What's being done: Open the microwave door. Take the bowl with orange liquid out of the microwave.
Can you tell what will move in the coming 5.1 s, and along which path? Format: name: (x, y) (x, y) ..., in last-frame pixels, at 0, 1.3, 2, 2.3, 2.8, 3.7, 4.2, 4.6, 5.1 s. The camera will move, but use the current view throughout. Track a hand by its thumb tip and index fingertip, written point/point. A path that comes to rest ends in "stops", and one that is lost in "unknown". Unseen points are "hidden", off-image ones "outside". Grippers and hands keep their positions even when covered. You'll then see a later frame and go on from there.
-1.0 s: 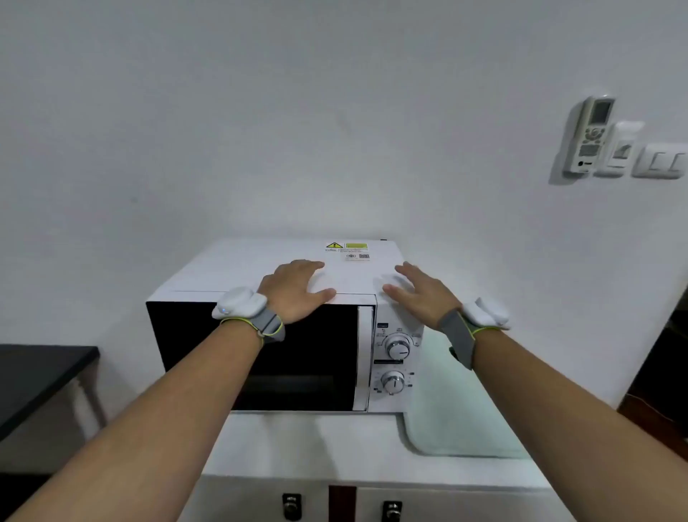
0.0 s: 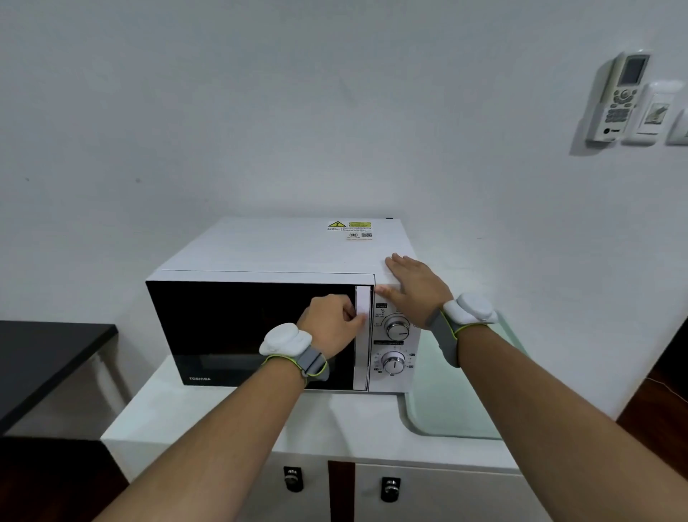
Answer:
microwave door with black window: (261, 333) (263, 382) (91, 436) (89, 434) (71, 443) (53, 433) stops
white bowl of orange liquid: hidden (262, 323) (262, 323) (262, 323) (262, 323) (274, 309) (269, 313) (266, 375) (350, 428)
left hand: (368, 313)/(356, 321) (270, 301)/(258, 316) (94, 338)/(107, 300) (86, 335)/(104, 297) (119, 305)/(131, 287) (257, 308)/(255, 312) (247, 323)/(248, 316) (227, 387)/(233, 375) (311, 418)/(325, 410)
right hand: (377, 285)/(387, 256) (312, 280)/(315, 269) (222, 299)/(236, 267) (222, 304)/(237, 266) (239, 279)/(246, 281) (305, 314)/(305, 315) (302, 323)/(304, 311) (311, 366)/(313, 352) (415, 427)/(404, 417)

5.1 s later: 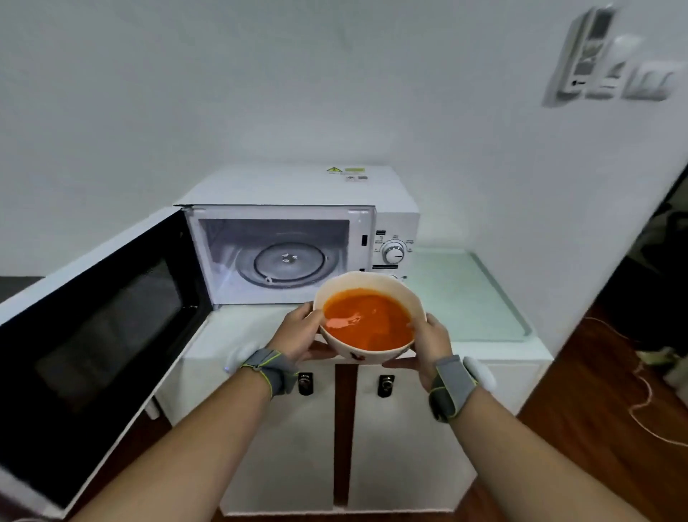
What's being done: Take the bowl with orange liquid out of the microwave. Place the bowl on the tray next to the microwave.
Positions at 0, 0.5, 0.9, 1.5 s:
white bowl of orange liquid: (368, 317) (492, 323) (490, 286) (472, 285)
left hand: (332, 319)/(343, 313) (445, 317)/(452, 313) (449, 291)/(454, 284) (438, 285)/(435, 282)
right hand: (416, 324)/(406, 319) (533, 337)/(523, 321) (523, 301)/(515, 284) (501, 292)/(499, 281)

